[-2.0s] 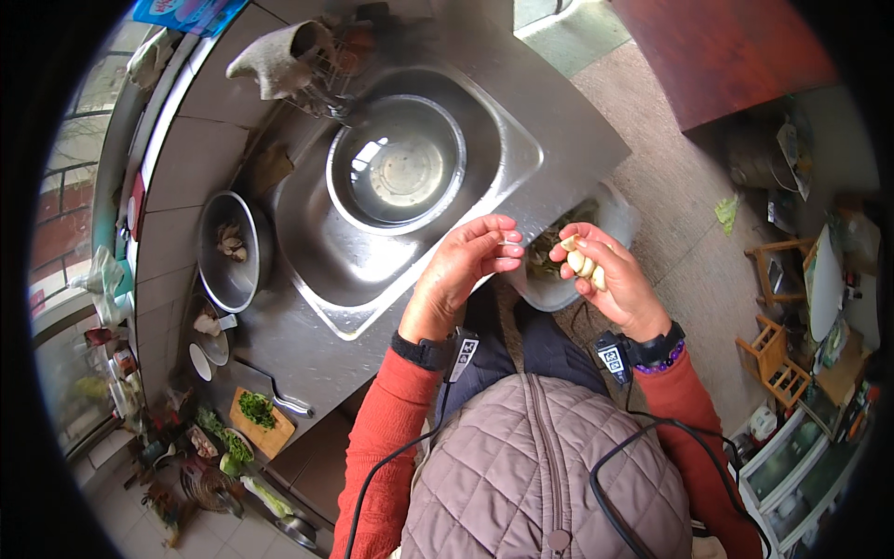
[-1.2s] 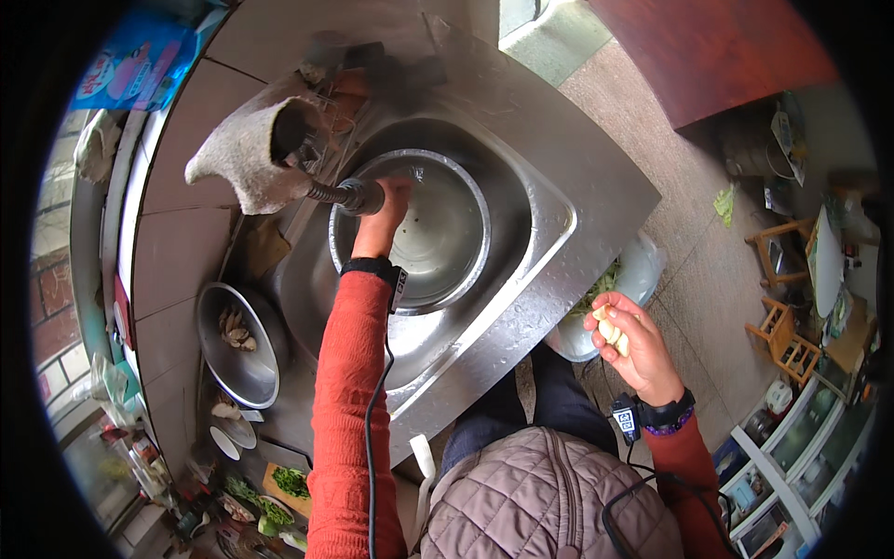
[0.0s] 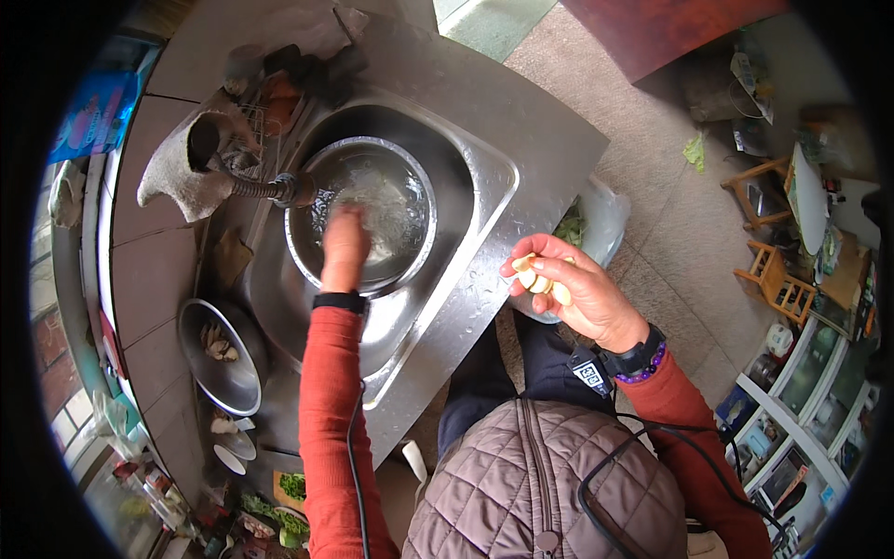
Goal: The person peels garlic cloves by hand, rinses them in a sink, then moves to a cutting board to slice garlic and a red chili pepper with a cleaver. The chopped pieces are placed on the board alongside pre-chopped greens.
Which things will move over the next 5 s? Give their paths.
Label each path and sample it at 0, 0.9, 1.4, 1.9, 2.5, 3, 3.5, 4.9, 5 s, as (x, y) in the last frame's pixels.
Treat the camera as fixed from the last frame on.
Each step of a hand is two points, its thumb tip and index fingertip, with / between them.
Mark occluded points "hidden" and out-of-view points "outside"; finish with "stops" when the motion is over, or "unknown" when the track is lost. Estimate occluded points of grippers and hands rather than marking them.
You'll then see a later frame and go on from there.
peeled garlic cloves: (541, 281) (357, 262) (335, 211) (344, 200) (346, 191) (348, 184) hidden hidden hidden
faucet lever: (344, 28) (344, 28) (336, 39) (326, 40) stops
left hand: (369, 230)/(370, 207) (343, 228)/(369, 201) (321, 190)/(330, 179) (319, 171)/(337, 159) (330, 172)/(347, 158) (328, 164)/(341, 148) (321, 157)/(336, 147) (352, 206)/(366, 202) (363, 205)/(371, 204)
right hand: (537, 255)/(514, 253) (366, 247)/(357, 237) (356, 29)/(361, 24) (373, 65)/(371, 69) (336, 168)/(343, 176) (348, 147)/(339, 150) (354, 176)/(362, 155) (378, 213)/(370, 184) (385, 190)/(381, 173)

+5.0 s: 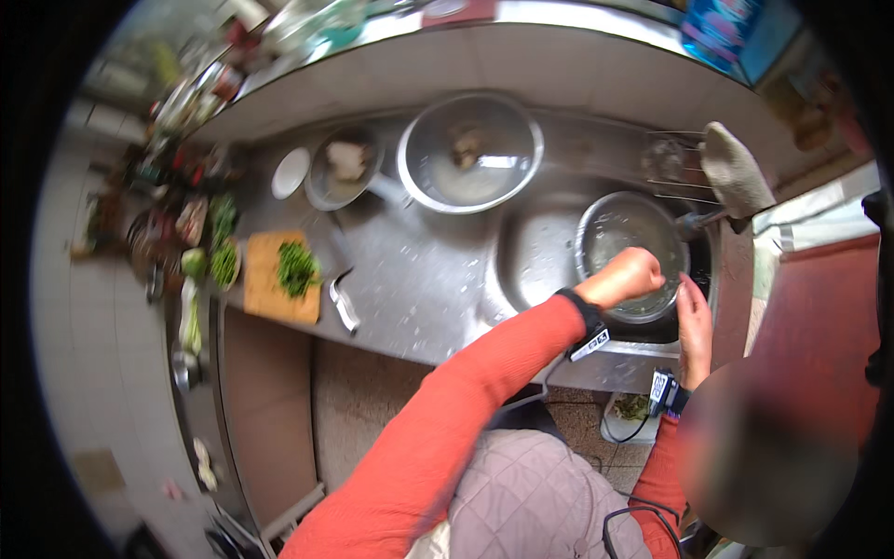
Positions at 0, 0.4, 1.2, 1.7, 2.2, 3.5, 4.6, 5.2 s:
peeled garlic cloves: hidden hidden hidden (273, 278) hidden (256, 284) stops
left hand: (669, 270)/(662, 272) (679, 255)/(666, 270) (467, 313)/(469, 313) (271, 271)/(271, 275) (287, 279)/(284, 270) (199, 234)/(199, 226) (200, 222)/(201, 219) (213, 213)/(213, 211)
right hand: (694, 288)/(684, 273) (710, 322)/(697, 290) (603, 349)/(589, 340) (366, 338)/(363, 338) (300, 292)/(300, 299) (268, 280)/(271, 283) (255, 280)/(256, 283) (262, 289)/(265, 292)

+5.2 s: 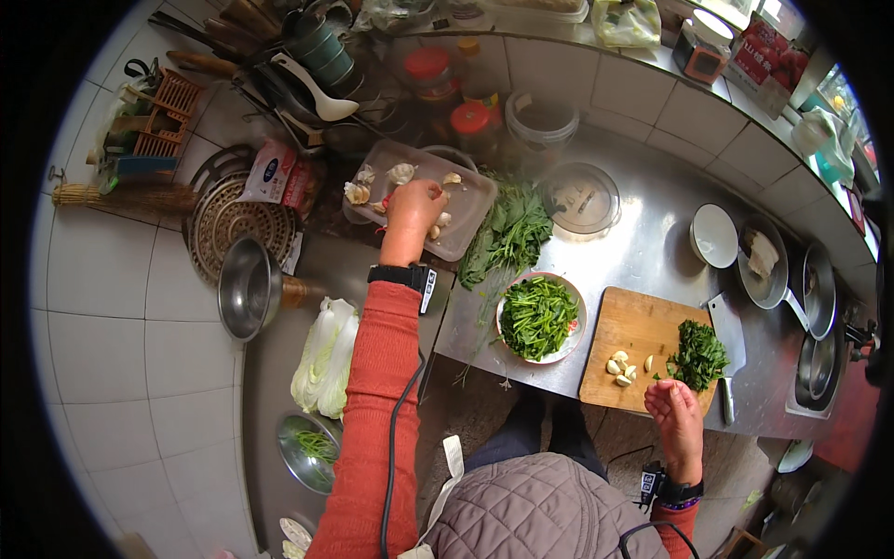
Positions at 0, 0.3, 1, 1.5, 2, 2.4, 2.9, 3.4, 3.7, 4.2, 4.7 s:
small piece of ginger: (436, 191) (438, 183) (704, 397) (747, 450) (707, 451) (674, 429) (665, 421) (742, 475) (769, 495) hidden hidden
red chili peppers: (387, 204) (387, 204) (387, 204) (387, 204) (387, 204) (391, 195) (384, 196) (705, 294) (780, 434) (816, 396) (820, 361)
left hand: (444, 197)/(437, 191) (442, 188)/(435, 185) (698, 392)/(713, 386) (747, 455)/(743, 451) (710, 430)/(710, 421) (399, 206)/(391, 206) (383, 201)/(374, 205) (689, 331)/(687, 321) (773, 435)/(776, 432) (817, 386)/(812, 392) (820, 357)/(822, 350)
right hand: (675, 386)/(661, 385) (678, 389)/(664, 388) (723, 447)/(710, 442) (750, 479)/(743, 464) (723, 437)/(711, 429) (685, 411)/(673, 408) (675, 402)/(662, 400) (716, 445)/(704, 441) (780, 484)/(780, 474) (852, 436)/(851, 427) (861, 364)/(862, 351)

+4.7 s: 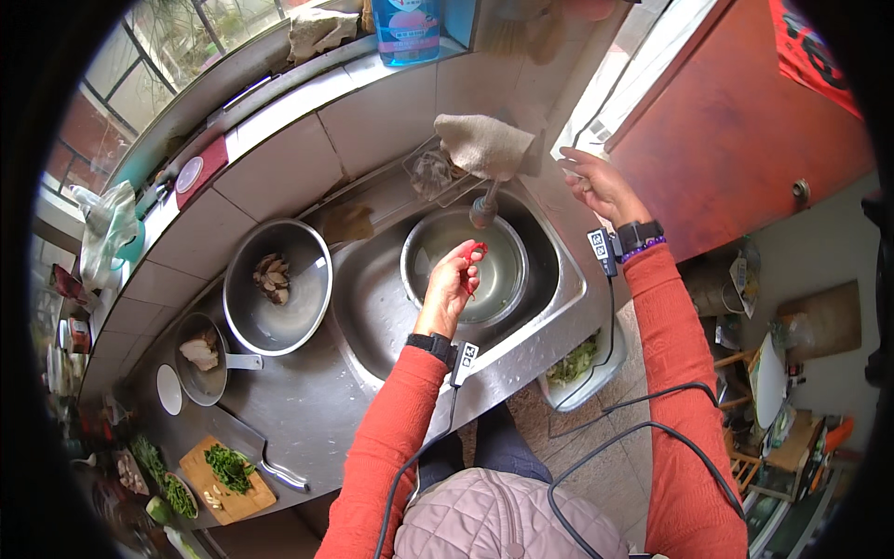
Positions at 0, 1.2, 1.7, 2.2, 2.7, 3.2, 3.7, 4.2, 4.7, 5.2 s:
red chili peppers: (474, 260) (478, 240) (470, 229) (472, 226) hidden hidden hidden hidden hidden (186, 523)
left hand: (466, 258)/(472, 241) (458, 225)/(466, 227) (464, 234)/(462, 228) (472, 233)/(473, 236) (470, 258)/(477, 260) (474, 305)/(477, 307) (386, 366)/(387, 364) (341, 443)/(347, 437) (213, 492)/(215, 489) (226, 487)/(209, 479)
right hand: (572, 168)/(560, 150) (488, 227)/(480, 237) (475, 228)/(465, 234) (540, 182)/(533, 187) (572, 153)/(561, 152) (582, 287)/(550, 273) (454, 412)/(438, 401) (379, 463)/(374, 457) (285, 511)/(288, 505) (299, 466)/(287, 446)

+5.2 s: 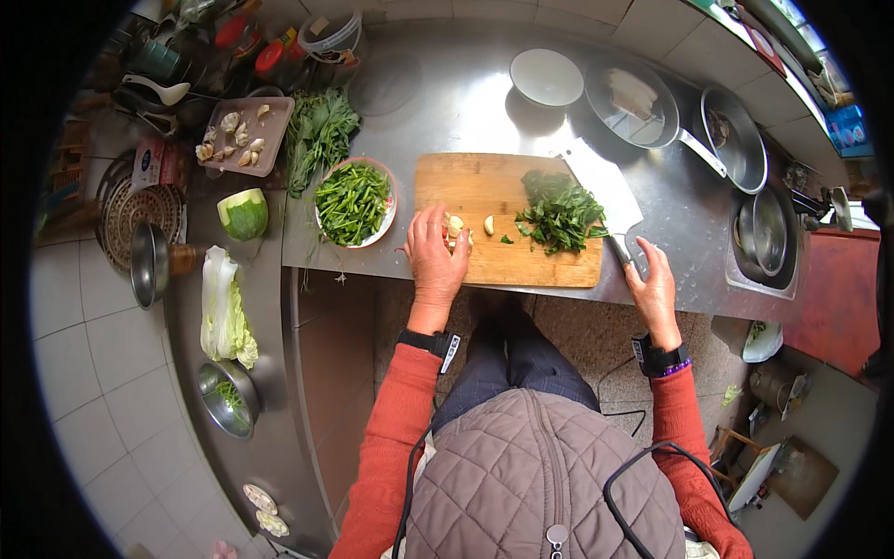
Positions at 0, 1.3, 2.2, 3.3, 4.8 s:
red chili peppers: (447, 243) hidden (437, 192) stops
steel cleaver: (605, 197) (623, 213) (531, 233) (500, 187) (496, 188)
left hand: (463, 232)/(444, 207) (464, 185)/(465, 172) (468, 243)/(472, 226) (477, 176)/(480, 173) (470, 179)/(473, 175)
right hand: (629, 266)/(638, 240) (641, 289)/(644, 255) (555, 313)/(548, 297) (529, 263)/(534, 243) (525, 257)/(529, 243)

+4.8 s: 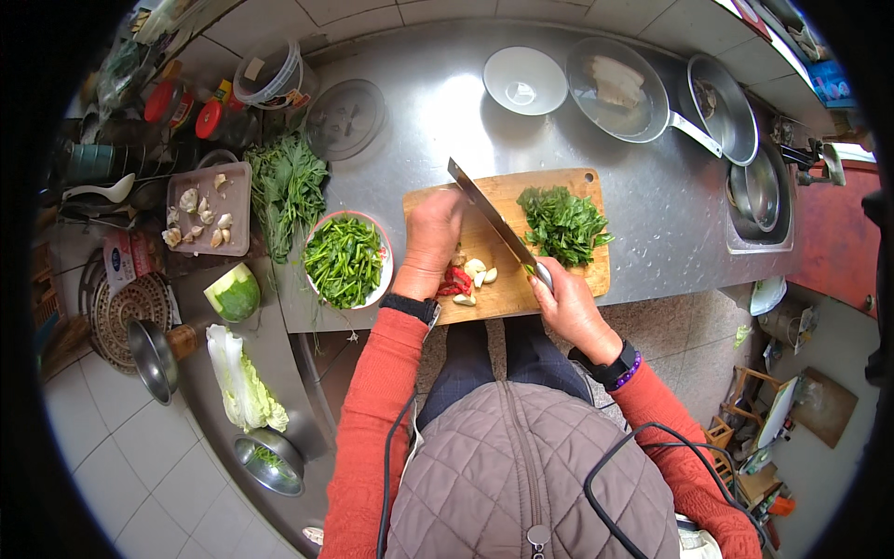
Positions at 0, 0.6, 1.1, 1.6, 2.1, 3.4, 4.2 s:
left hand: (460, 205)/(462, 201) (457, 206)/(458, 202) (454, 208)/(455, 202) (456, 208)/(456, 204) (451, 209)/(454, 206) (491, 289)/(492, 278) (472, 226)/(469, 217)

